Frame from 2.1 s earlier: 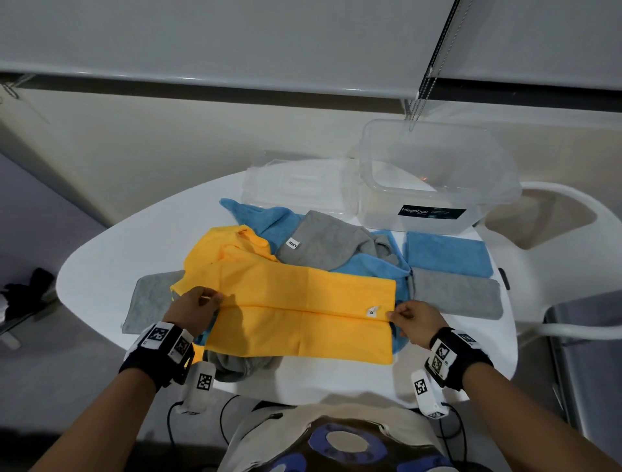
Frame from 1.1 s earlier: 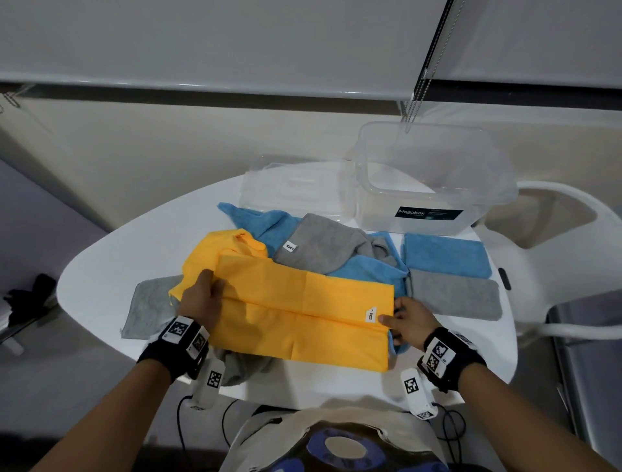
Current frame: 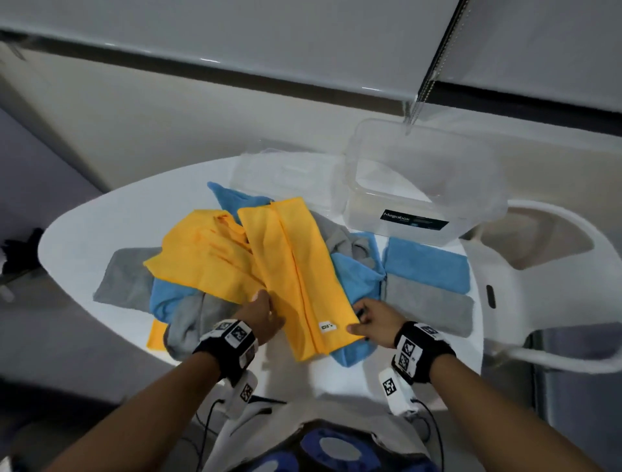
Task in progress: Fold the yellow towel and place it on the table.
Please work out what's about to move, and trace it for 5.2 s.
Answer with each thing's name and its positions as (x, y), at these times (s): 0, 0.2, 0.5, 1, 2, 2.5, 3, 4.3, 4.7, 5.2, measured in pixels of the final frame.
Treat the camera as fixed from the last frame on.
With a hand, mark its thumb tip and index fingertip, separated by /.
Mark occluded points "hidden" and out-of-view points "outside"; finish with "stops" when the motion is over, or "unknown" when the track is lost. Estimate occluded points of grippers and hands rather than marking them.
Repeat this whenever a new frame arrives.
yellow towel: (296, 275) (300, 275) (303, 276) (307, 282) (299, 268) (298, 266) (300, 270) (307, 300) (307, 293) (306, 283)
left hand: (283, 317)/(268, 308) (295, 334)/(281, 315) (279, 334)/(302, 333) (285, 362)/(292, 352) (279, 312)/(277, 316) (265, 299)/(266, 300) (265, 303)/(258, 305) (274, 334)/(257, 334) (257, 344)/(278, 328) (273, 316)/(275, 308)
right hand: (346, 330)/(354, 317) (352, 322)/(358, 302) (362, 331)/(355, 325) (371, 337)/(362, 336) (341, 285)/(348, 289) (337, 276)/(342, 277) (341, 279)/(348, 284) (357, 336)/(352, 332) (365, 325)/(349, 317) (353, 311)/(346, 302)

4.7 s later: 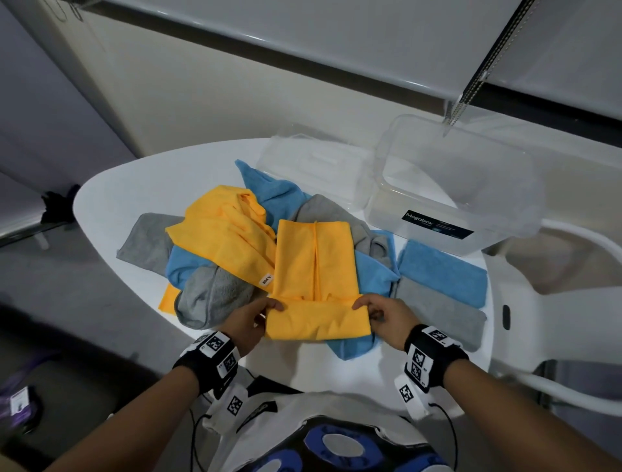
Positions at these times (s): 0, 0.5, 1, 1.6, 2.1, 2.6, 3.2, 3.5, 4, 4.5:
yellow towel: (317, 281) (317, 271) (318, 284) (318, 286) (316, 285) (320, 294) (319, 276) stops
left hand: (261, 323)/(283, 310) (280, 298)/(283, 291) (285, 295)/(275, 285) (282, 297)/(270, 297) (270, 349)/(293, 318) (283, 320)/(288, 310) (288, 265)/(283, 261) (280, 271)/(277, 253) (279, 266)/(269, 264) (292, 264)/(271, 260)
right hand: (370, 323)/(355, 312) (360, 306)/(355, 297) (353, 300)/(359, 295) (356, 298)/(367, 304) (354, 312)/(363, 307) (358, 345)/(351, 319) (351, 271)/(362, 275) (351, 261)/(360, 264) (347, 270)/(358, 257) (338, 274)/(350, 262)

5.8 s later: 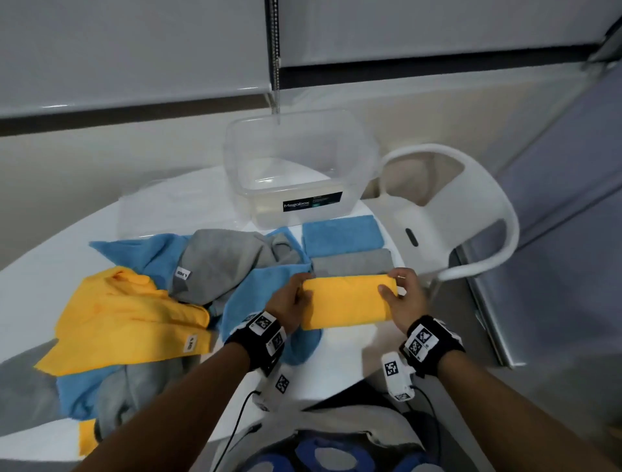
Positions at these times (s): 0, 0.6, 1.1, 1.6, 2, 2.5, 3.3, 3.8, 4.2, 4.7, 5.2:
yellow towel: (347, 301) (360, 310) stops
yellow towel: (119, 322) (119, 322) (119, 322) (119, 322) (119, 322) (119, 322) (119, 322) (119, 322) (120, 317) (109, 317) (159, 267)
left hand: (315, 287)/(312, 279) (321, 307)/(316, 293) (338, 314)/(331, 297) (336, 327)/(336, 305) (342, 324)/(344, 303) (322, 323)/(342, 295) (341, 330)/(351, 305) (250, 336)/(254, 323) (173, 384)/(179, 354) (126, 336)/(129, 321) (62, 246)/(75, 238)
right hand: (381, 287)/(387, 277) (393, 307)/(391, 296) (392, 303)/(390, 284) (389, 323)/(380, 295) (395, 324)/(382, 295) (400, 329)/(387, 299) (390, 326)/(381, 297) (330, 314)/(322, 305) (241, 319)/(236, 312) (196, 340)/(175, 322) (173, 264)/(188, 269)

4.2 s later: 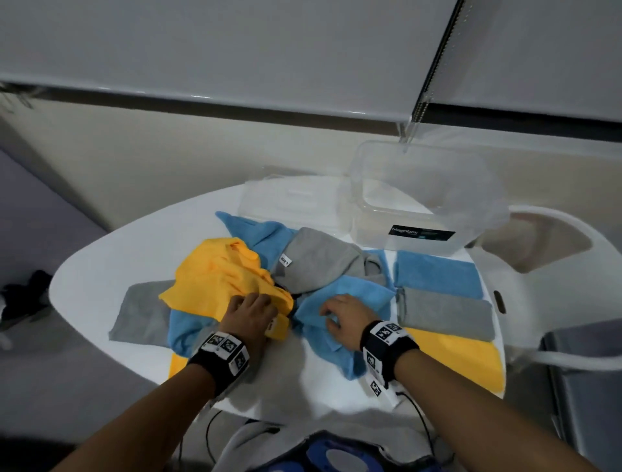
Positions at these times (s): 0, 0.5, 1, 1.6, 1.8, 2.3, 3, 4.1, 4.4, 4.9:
yellow towel: (222, 280) (215, 276) (272, 248) (271, 205) (280, 220) (307, 237) (308, 268) (306, 280) (313, 254) (311, 267)
left hand: (254, 355)/(265, 330) (247, 298)/(249, 286) (248, 209)/(251, 206) (185, 88)/(186, 79) (200, 143)/(205, 138) (188, 175)/(201, 166) (220, 171)/(220, 166) (238, 287)/(245, 284) (222, 228)/(225, 227) (215, 288)/(229, 265)
right hand: (328, 320)/(323, 312) (284, 324)/(269, 300) (301, 250)/(311, 258) (346, 240)/(353, 246) (387, 226)/(385, 228) (430, 219)/(428, 213) (429, 204)/(425, 207) (361, 338)/(353, 328) (406, 265)/(395, 261) (417, 274)/(413, 280)

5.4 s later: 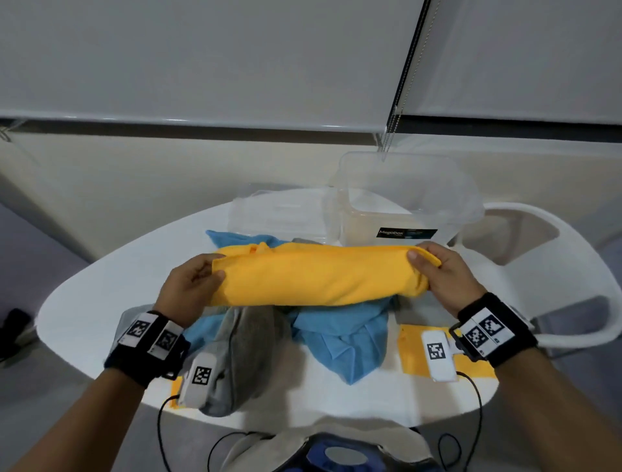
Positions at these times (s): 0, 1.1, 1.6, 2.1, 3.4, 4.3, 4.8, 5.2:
yellow towel: (319, 273) (297, 298) (296, 307) (295, 306) (298, 305) (298, 316) (295, 321) (297, 323)
left hand: (225, 273)/(228, 266) (228, 303)/(219, 318) (209, 325)/(210, 339) (208, 326)/(207, 328) (227, 256)/(223, 245) (203, 284)/(209, 284) (217, 317)/(222, 313) (224, 329)/(207, 319)
right hand: (408, 246)/(406, 260) (383, 314)/(381, 320) (373, 325)/(371, 331) (365, 323)/(372, 328) (360, 257)/(361, 245) (381, 282)/(377, 279) (376, 312)/(369, 307) (373, 333)/(386, 311)

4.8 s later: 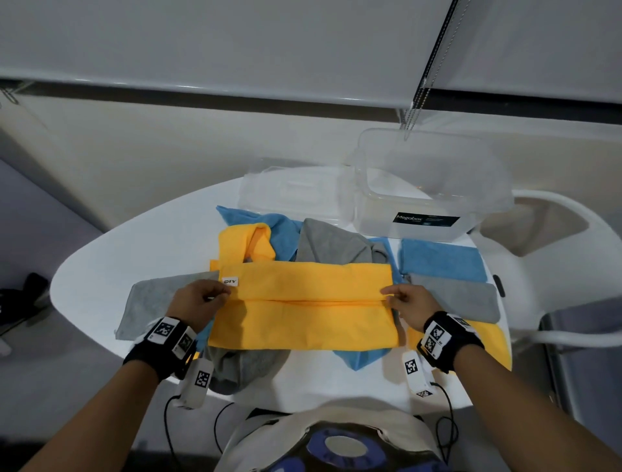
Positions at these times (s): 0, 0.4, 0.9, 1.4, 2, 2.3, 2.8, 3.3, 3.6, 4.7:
yellow towel: (304, 305) (306, 306) (307, 307) (306, 310) (305, 310) (305, 310) (305, 312) (308, 312) (309, 309) (324, 282)
left hand: (225, 296)/(230, 293) (232, 309)/(215, 297) (227, 335)/(217, 309) (219, 346)/(213, 320) (227, 304)/(214, 306) (222, 298)/(216, 307) (218, 302)/(213, 315) (228, 296)/(219, 306) (226, 291)/(219, 300) (291, 279)/(291, 276)
right hand: (387, 299)/(380, 294) (383, 320)/(398, 299) (381, 334)/(386, 325) (390, 337)/(399, 329) (379, 305)/(392, 311) (388, 292)/(395, 298) (391, 308)/(397, 312) (379, 301)/(384, 311) (383, 299)/(392, 311) (394, 298)/(404, 295)

